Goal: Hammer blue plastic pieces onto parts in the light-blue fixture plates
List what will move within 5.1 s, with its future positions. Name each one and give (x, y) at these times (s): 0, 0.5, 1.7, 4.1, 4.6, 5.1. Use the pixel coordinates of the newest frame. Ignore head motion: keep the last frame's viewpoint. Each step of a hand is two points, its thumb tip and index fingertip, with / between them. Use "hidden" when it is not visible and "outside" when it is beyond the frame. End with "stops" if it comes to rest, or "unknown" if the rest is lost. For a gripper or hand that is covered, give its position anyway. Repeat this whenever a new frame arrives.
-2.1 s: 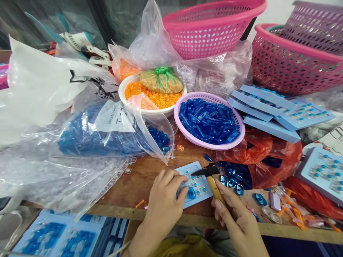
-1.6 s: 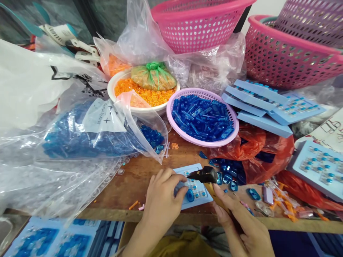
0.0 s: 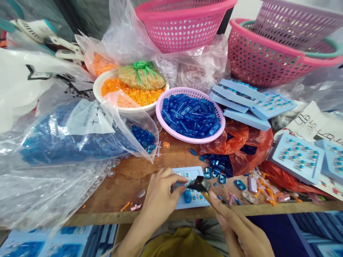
small hammer with wooden handle: (206, 195) (206, 194) (207, 177) hidden hidden (196, 178)
light-blue fixture plate with blue pieces: (188, 188) (188, 187) (172, 189) stops
handful of clear plastic caps: hidden hidden hidden hidden (107, 172) (129, 179)
left hand: (182, 187)/(188, 183) (179, 187)/(186, 184) (125, 181)/(129, 179) (97, 178)/(96, 169) (98, 167)/(90, 162) (124, 174)/(125, 165)
right hand: (224, 220)/(211, 198) (219, 217)/(209, 194) (216, 204)/(209, 184) unknown

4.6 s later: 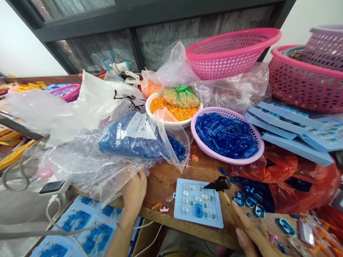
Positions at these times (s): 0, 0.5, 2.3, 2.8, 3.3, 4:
small hammer with wooden handle: hidden (226, 196) (239, 213) (235, 212) (230, 211) (231, 209)
light-blue fixture plate with blue pieces: (198, 202) (198, 202) (198, 197) (196, 195) stops
handful of clear plastic caps: (146, 168) (165, 178) (162, 174) stops
left hand: (140, 163)/(135, 158) (161, 174)/(161, 166) (205, 198)/(207, 202) (202, 197)/(204, 202) (164, 192)/(169, 192) (165, 190)/(171, 182)

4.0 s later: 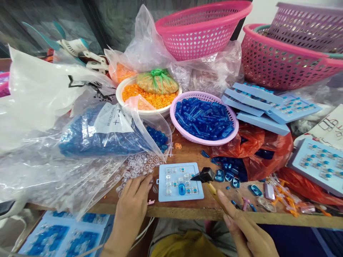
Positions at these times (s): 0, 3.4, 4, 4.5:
small hammer with wooden handle: (212, 189) hidden hidden (227, 186)
left hand: (147, 186)/(154, 176) (214, 187)/(216, 183) (187, 164)/(191, 162) (184, 165)/(188, 167)

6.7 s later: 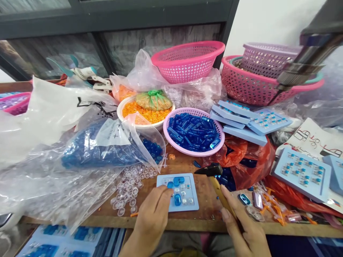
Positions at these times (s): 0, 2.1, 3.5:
small hammer with wooden handle: (217, 186) (231, 187) (202, 194)
long blue plastic piece: hidden (198, 139) (185, 185)
left hand: (168, 195)/(175, 191) (194, 145)/(200, 141) (180, 178)/(185, 176)
right hand: (225, 210)/(222, 188) (238, 214)/(238, 191) (218, 223)/(210, 199)

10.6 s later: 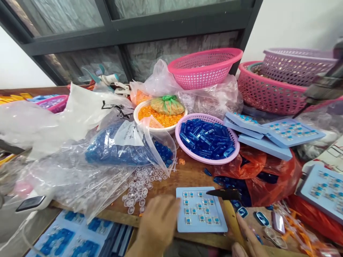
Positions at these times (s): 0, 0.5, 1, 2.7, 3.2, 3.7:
small hammer with wooden handle: hidden hidden (190, 192) (197, 186) (203, 188) (209, 191)
light-blue fixture plate: (200, 209) (192, 197) (186, 188) (192, 192) (194, 194) (194, 193)
left hand: (175, 214)/(181, 207) (147, 202)/(149, 200) (168, 200)/(168, 198) (182, 182)/(183, 181) (184, 184)/(185, 182) (152, 190)/(161, 184)

